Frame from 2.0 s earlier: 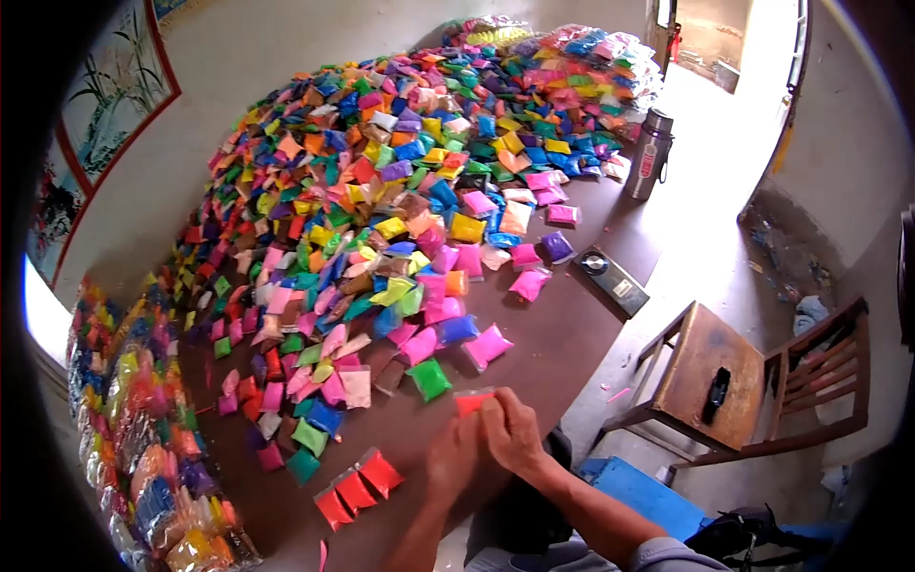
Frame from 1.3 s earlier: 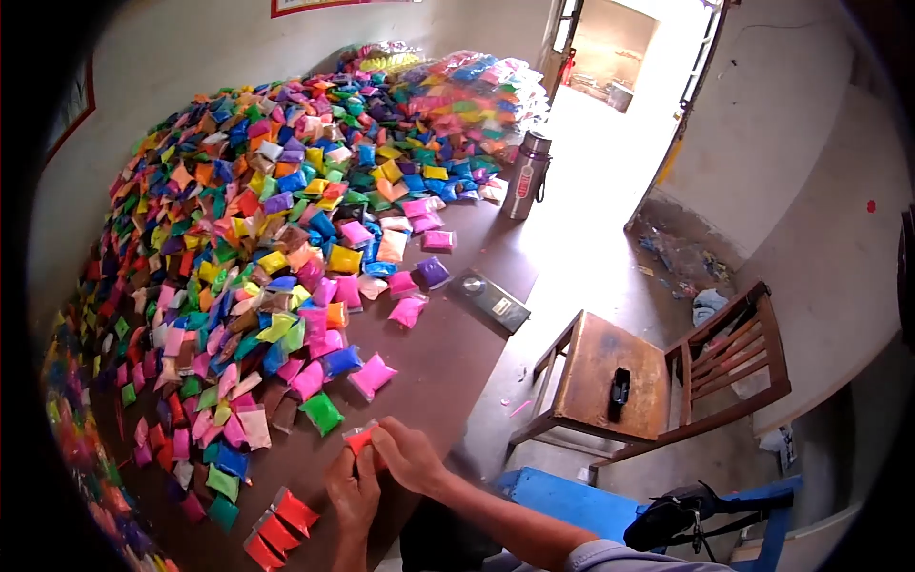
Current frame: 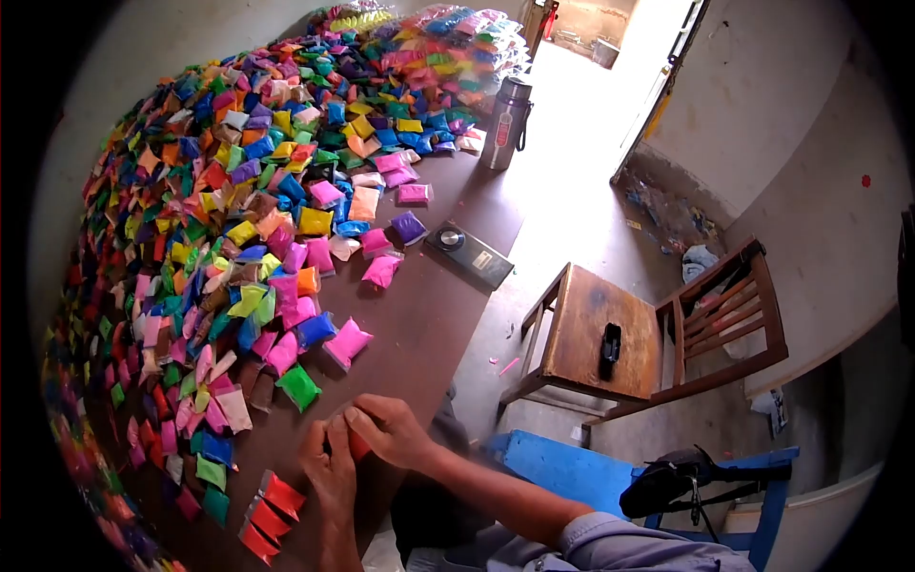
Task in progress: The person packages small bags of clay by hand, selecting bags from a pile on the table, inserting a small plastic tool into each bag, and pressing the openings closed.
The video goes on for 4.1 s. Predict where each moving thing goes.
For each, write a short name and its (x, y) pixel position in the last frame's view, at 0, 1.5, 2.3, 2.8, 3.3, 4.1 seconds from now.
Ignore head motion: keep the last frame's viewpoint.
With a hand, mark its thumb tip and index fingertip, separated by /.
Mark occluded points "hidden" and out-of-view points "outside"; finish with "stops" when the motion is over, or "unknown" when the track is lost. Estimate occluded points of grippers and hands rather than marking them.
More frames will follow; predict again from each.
small red clay bag: (355, 439) (350, 415) (347, 429) (347, 427) (351, 432) (348, 422)
left hand: (333, 421)/(336, 434) (351, 421)/(350, 423) (337, 418)/(335, 438) (344, 420)/(341, 415) (336, 417)/(339, 427) (342, 421)/(343, 425)

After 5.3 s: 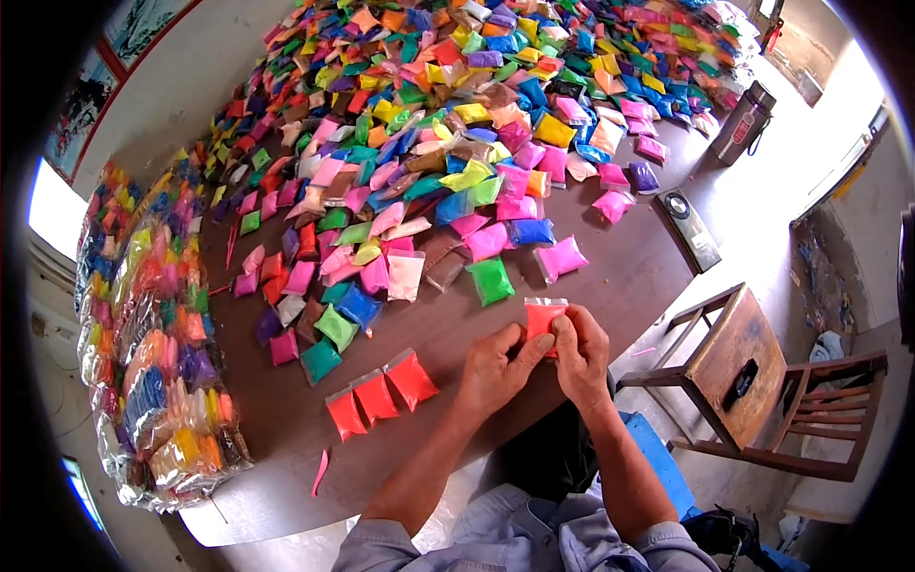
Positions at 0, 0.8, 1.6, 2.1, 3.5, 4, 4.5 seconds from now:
small red clay bag: (545, 325) (538, 329) (533, 339) (533, 339) (534, 331) (529, 340) hidden
left hand: (545, 337)/(525, 347) (539, 328)/(525, 337) (523, 325)/(517, 332) (530, 327)/(517, 337) (537, 333)/(537, 323) (521, 328)/(526, 329) (500, 319)/(499, 334)
right hand: (559, 318)/(548, 311) (552, 325)/(544, 315) (543, 325)/(539, 324) (546, 325)/(539, 322) (551, 322)/(546, 314) (545, 327)/(542, 322) (540, 332)/(540, 330)

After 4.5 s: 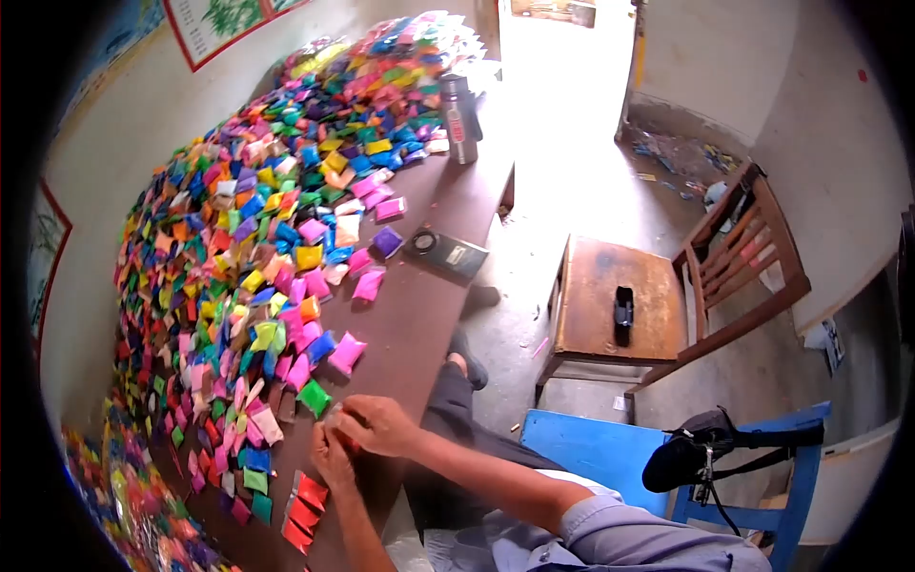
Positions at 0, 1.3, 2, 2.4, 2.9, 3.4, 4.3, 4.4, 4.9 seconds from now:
small red clay bag: hidden hidden (337, 418) (340, 414) (343, 423) (348, 448) (364, 459) (364, 460) (356, 449)
left hand: (327, 420)/(338, 430) (328, 429)/(339, 420) (337, 439)/(349, 454) (343, 429)/(352, 439) (350, 432)/(353, 442) (343, 447)/(348, 459) (345, 451)/(352, 452) (346, 452)/(351, 451) (352, 452)/(355, 451)
right hand: (340, 417)/(347, 415) (348, 412)/(352, 413) (350, 404)/(347, 402) (346, 403)/(341, 396) (347, 410)/(345, 407) (346, 433)/(346, 430) (356, 446)/(353, 441) (355, 447)/(350, 441) (350, 437)/(347, 431)

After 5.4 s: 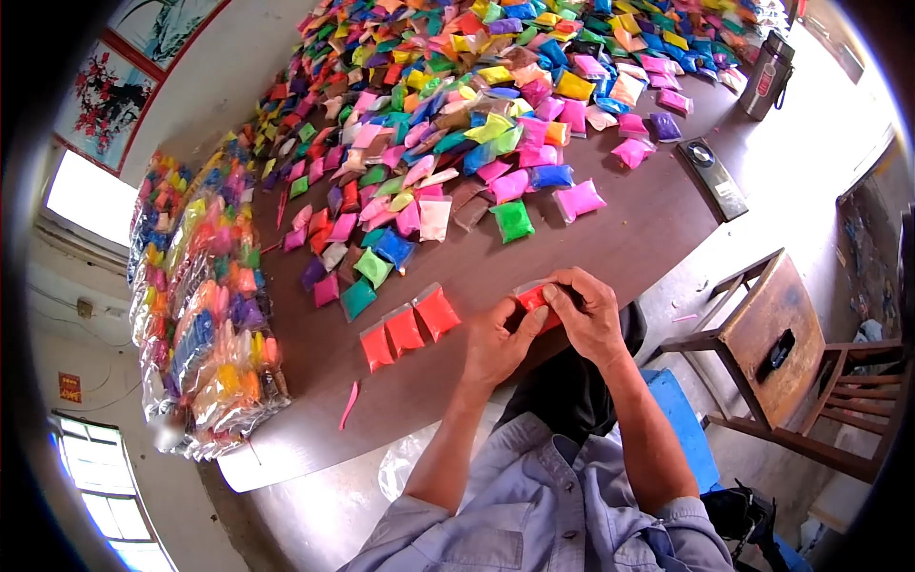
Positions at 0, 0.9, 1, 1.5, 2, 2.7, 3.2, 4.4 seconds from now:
small red clay bag: (539, 303) (529, 298) (535, 295) (535, 298) (517, 322) (508, 332) (518, 324) (536, 338)
pink plastic clay tool: (349, 405) (349, 405) (349, 405) (349, 405) (349, 405) (349, 405) (348, 398) (506, 325)
left hand: (538, 309)/(533, 305) (536, 310)/(531, 300) (542, 312)/(533, 302) (542, 318)/(531, 311) (523, 335)/(515, 337) (419, 377)/(414, 372) (345, 405)/(340, 407) (498, 330)/(494, 329)
right hand: (551, 288)/(549, 283) (541, 292)/(542, 286) (545, 289)/(546, 285) (544, 291)/(550, 293) (527, 315)/(533, 312) (515, 322)/(519, 312) (539, 330)/(540, 314) (557, 371)/(547, 356)

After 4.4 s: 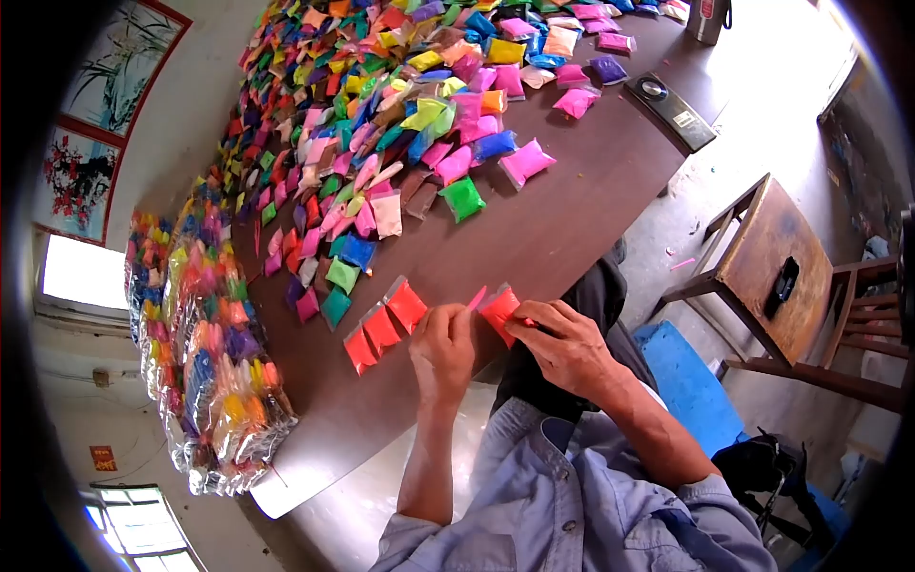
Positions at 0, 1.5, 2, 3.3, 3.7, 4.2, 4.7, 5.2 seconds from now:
small red clay bag: (502, 313) (504, 313) (504, 314) (537, 291) (544, 294) stops
pink plastic clay tool: (473, 305) (482, 301) (474, 312) (512, 299) (542, 296) (522, 269) (514, 278) (511, 281)
left hand: (464, 311)/(460, 312) (472, 308)/(467, 311) (465, 325)/(462, 326) (502, 313)/(496, 313) (530, 307)/(525, 306) (509, 280)/(506, 281) (503, 291)/(498, 292) (501, 293)/(496, 294)
right hand: (532, 344)/(514, 330) (531, 344)/(515, 327) (522, 344)/(516, 325) (554, 310)/(553, 296) (557, 306)/(564, 297) (560, 301)/(565, 300) stops

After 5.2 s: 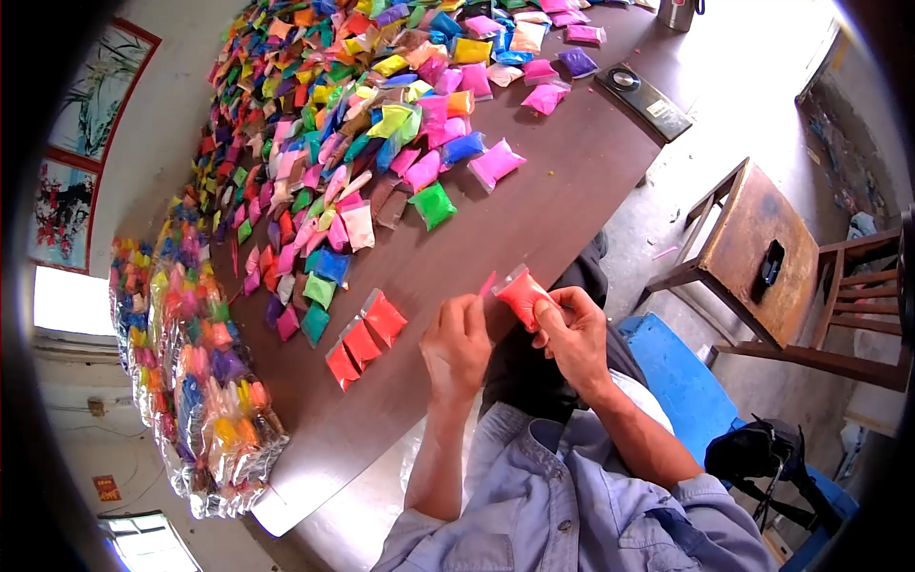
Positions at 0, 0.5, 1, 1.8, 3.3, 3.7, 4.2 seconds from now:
small red clay bag: (523, 297) (525, 296) (525, 295) (513, 308) (512, 313) (461, 317) (346, 346)
pink plastic clay tool: (485, 289) (498, 295) (499, 293) (501, 305) (470, 323) (309, 371) (309, 384)
left hand: (477, 300)/(472, 301) (487, 302)/(482, 305) (489, 304)/(484, 305) (495, 319)/(492, 317) (462, 337)/(456, 340) (309, 381)/(312, 383) (306, 394)/(308, 395)
right hand: (540, 300)/(542, 304) (544, 294)/(542, 302) (545, 296)/(543, 302) (521, 327)/(529, 315) (529, 321)/(531, 312) (486, 322)/(486, 296) (378, 350)/(374, 329)

